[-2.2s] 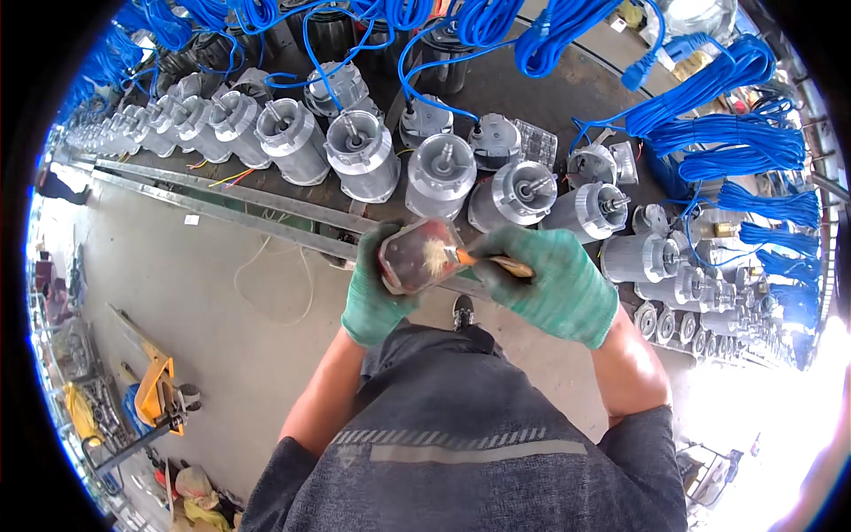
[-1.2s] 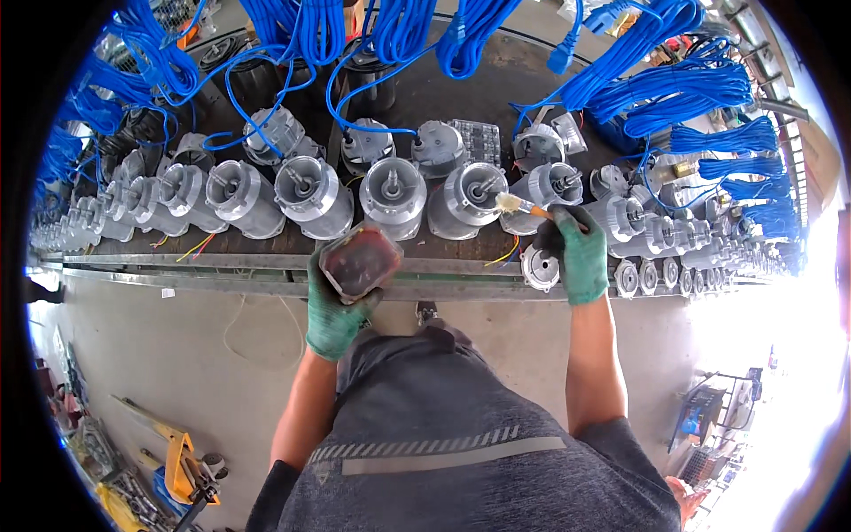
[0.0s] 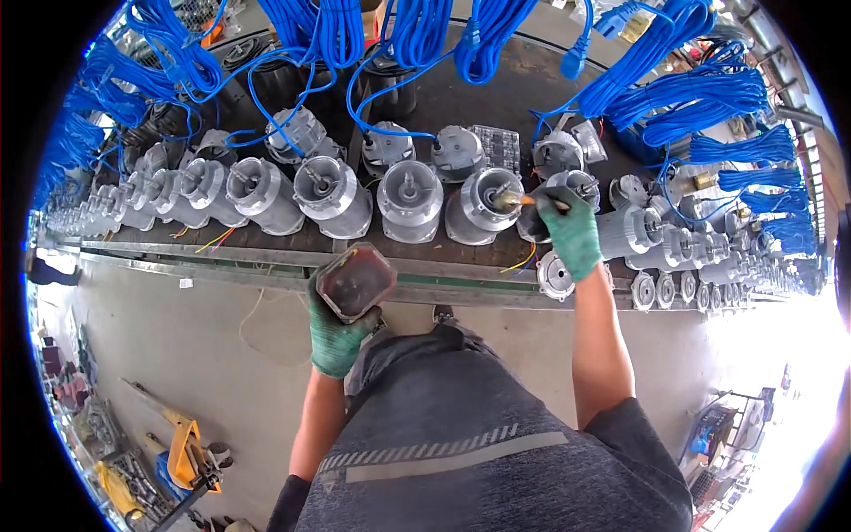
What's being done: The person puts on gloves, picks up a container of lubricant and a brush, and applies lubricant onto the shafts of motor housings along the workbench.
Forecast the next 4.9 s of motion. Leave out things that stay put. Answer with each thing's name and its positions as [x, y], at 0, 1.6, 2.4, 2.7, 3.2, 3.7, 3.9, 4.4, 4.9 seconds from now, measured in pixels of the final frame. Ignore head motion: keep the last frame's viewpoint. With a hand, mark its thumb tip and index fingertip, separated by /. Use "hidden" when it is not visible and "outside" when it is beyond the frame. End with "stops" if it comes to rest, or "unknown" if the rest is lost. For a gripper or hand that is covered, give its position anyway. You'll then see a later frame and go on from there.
clear plastic container of red lubricant: [355, 282] [372, 278] [334, 275] [329, 291] [320, 299] [320, 294] [315, 294] [282, 311] [271, 322]
brush with orange wooden handle: [529, 199] [430, 262] [447, 179] [409, 168] [407, 199] [444, 181] [458, 168] [348, 179] [317, 172]
left hand: [378, 314]/[334, 265] [397, 308]/[347, 253] [357, 299]/[311, 259] [354, 317]/[307, 279] [345, 323]/[299, 286] [347, 318]/[300, 277] [340, 320]/[294, 278] [304, 336]/[264, 295] [292, 348]/[252, 311]
right hand: [542, 196]/[538, 193] [446, 264]/[442, 252] [460, 163]/[458, 171] [396, 137]/[408, 158] [427, 202]/[418, 195] [459, 191]/[453, 178] [477, 179]/[470, 164] [356, 179]/[354, 171] [309, 171]/[315, 158]

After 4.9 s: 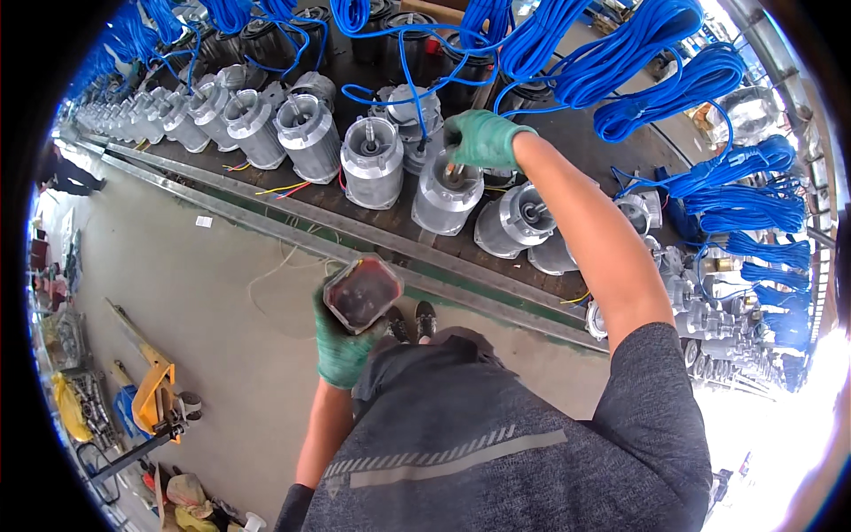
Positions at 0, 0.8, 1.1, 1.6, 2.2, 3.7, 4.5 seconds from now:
clear plastic container of red lubricant: [363, 293] [368, 297] [365, 299] [350, 261] [283, 238] [260, 190] [239, 187]
brush with orange wooden handle: [456, 160] [479, 166] [512, 171] [403, 236] [278, 218] [393, 122] [395, 142]
left hand: [380, 326]/[342, 275] [395, 324]/[347, 278] [396, 324]/[346, 274] [370, 294]/[321, 237] [295, 268]/[262, 208] [273, 219]/[250, 175] [249, 215]/[232, 168]
right hand: [453, 157]/[455, 146] [503, 181]/[490, 171] [531, 183]/[530, 173] [419, 252]/[409, 227] [285, 226]/[286, 203] [395, 98]/[396, 112] [397, 155]/[390, 142]

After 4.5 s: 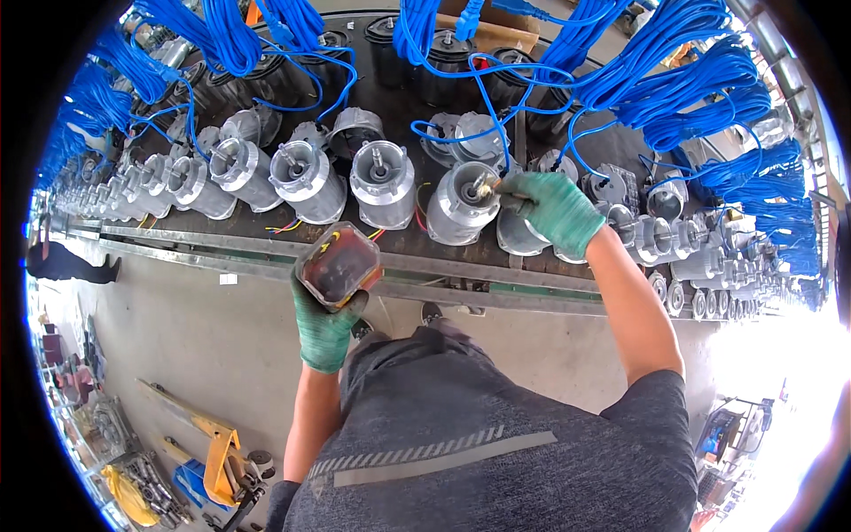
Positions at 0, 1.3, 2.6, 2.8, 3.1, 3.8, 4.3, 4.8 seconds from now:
clear plastic container of red lubricant: [339, 266] [293, 306] [253, 294] [247, 294] [267, 288] [279, 267] [257, 265] [246, 243]
brush with orange wooden handle: [504, 190] [388, 143] [400, 161] [403, 151] [334, 192] [269, 252] [240, 256] [282, 215]
left hand: [367, 296]/[319, 245] [321, 329]/[273, 292] [270, 323]/[236, 279] [267, 320]/[231, 277] [286, 317]/[243, 270] [297, 298]/[250, 248] [271, 297]/[232, 242] [264, 276]/[230, 225]
right hand: [511, 204]/[497, 190] [382, 126]/[381, 131] [415, 166]/[410, 156] [418, 156]/[416, 144] [363, 195]/[354, 174] [278, 253]/[272, 240] [248, 255]/[243, 245] [292, 203]/[299, 198]

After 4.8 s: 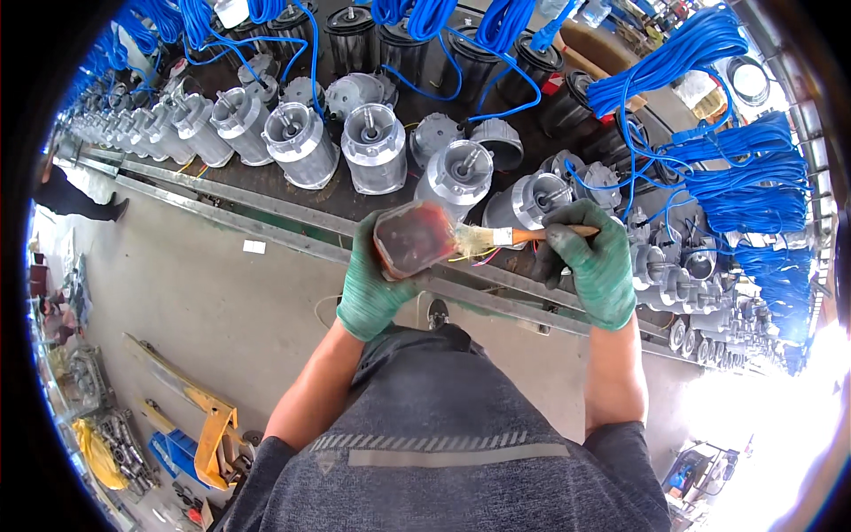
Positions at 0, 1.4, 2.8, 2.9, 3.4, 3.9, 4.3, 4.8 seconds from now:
clear plastic container of red lubricant: [414, 239] [347, 239] [306, 255] [285, 249] [233, 226] [267, 199] [292, 173] [279, 158]
brush with orange wooden handle: [524, 235] [469, 170] [337, 233] [296, 231] [245, 214] [290, 188] [368, 173] [424, 134]
left hand: [433, 281]/[392, 212] [372, 273]/[328, 225] [337, 291]/[291, 230] [315, 285]/[269, 221] [245, 265]/[222, 201] [275, 237]/[254, 172] [301, 209]/[279, 155] [288, 193]/[271, 142]
right hand: [551, 232]/[546, 226] [480, 173]/[478, 169] [356, 236]/[349, 214] [308, 235]/[303, 215] [251, 217]/[253, 202] [301, 191]/[303, 178] [399, 163]/[396, 163] [435, 127]/[433, 131]

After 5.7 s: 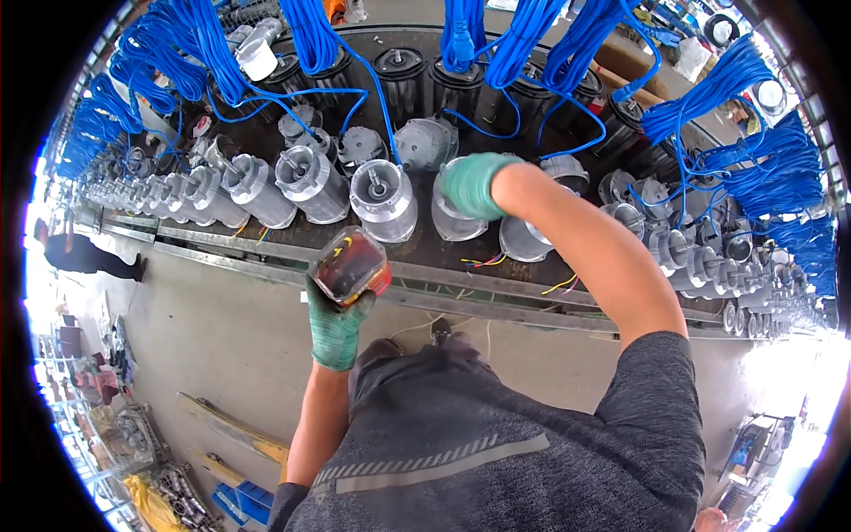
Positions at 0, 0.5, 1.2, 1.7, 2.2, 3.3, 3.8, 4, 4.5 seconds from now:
clear plastic container of red lubricant: [350, 267] [336, 276] [284, 273] [272, 274] [270, 271] [243, 273] [226, 275] stops
brush with orange wooden handle: [476, 168] [484, 181] [407, 178] [384, 169] [395, 189] [320, 156] [300, 160] [303, 163] [310, 172]
left hand: [371, 297]/[337, 247] [362, 305]/[321, 256] [302, 300]/[273, 259] [289, 301]/[262, 261] [289, 297]/[259, 261] [259, 292]/[237, 260] [234, 296]/[221, 266] stops
right hand: [469, 202]/[465, 196] [499, 198]/[486, 184] [413, 184]/[410, 176] [372, 165]/[386, 162] [404, 198]/[397, 188] [325, 158]/[324, 152] [298, 163]/[302, 159] [312, 178]/[315, 177] [314, 184]/[312, 176]

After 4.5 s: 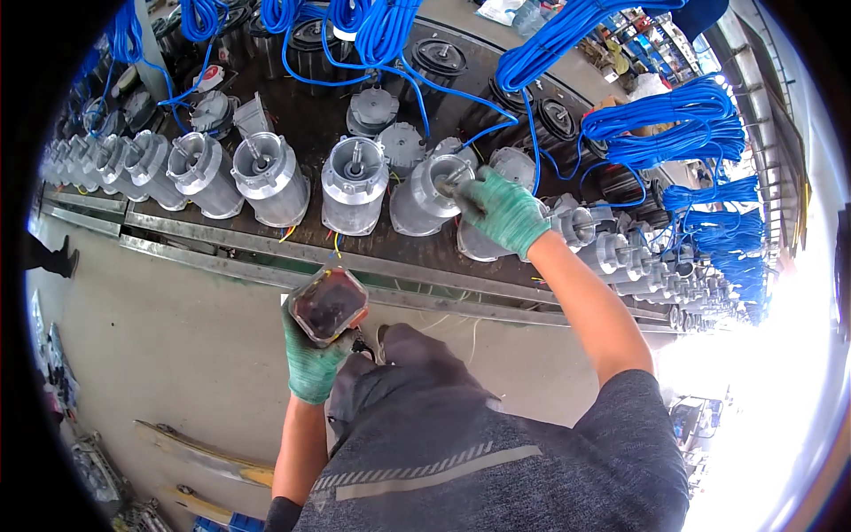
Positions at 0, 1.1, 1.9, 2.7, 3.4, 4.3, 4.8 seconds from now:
clear plastic container of red lubricant: [328, 305] [385, 252] [317, 227] [261, 210] [231, 232] [211, 235] [238, 232]
brush with orange wooden handle: [460, 190] [487, 245] [399, 210] [393, 155] [360, 166] [392, 143] [252, 204]
left hand: [355, 335]/[307, 288] [402, 287]/[360, 220] [335, 265]/[293, 200] [283, 243]/[247, 195] [257, 258]/[220, 219] [229, 267]/[201, 219] [253, 267]/[214, 205]
right hand: [467, 205]/[462, 195] [502, 255]/[505, 240] [424, 212]/[422, 202] [398, 152]/[400, 152] [371, 170]/[368, 161] [399, 158]/[409, 147] [266, 212]/[269, 193]

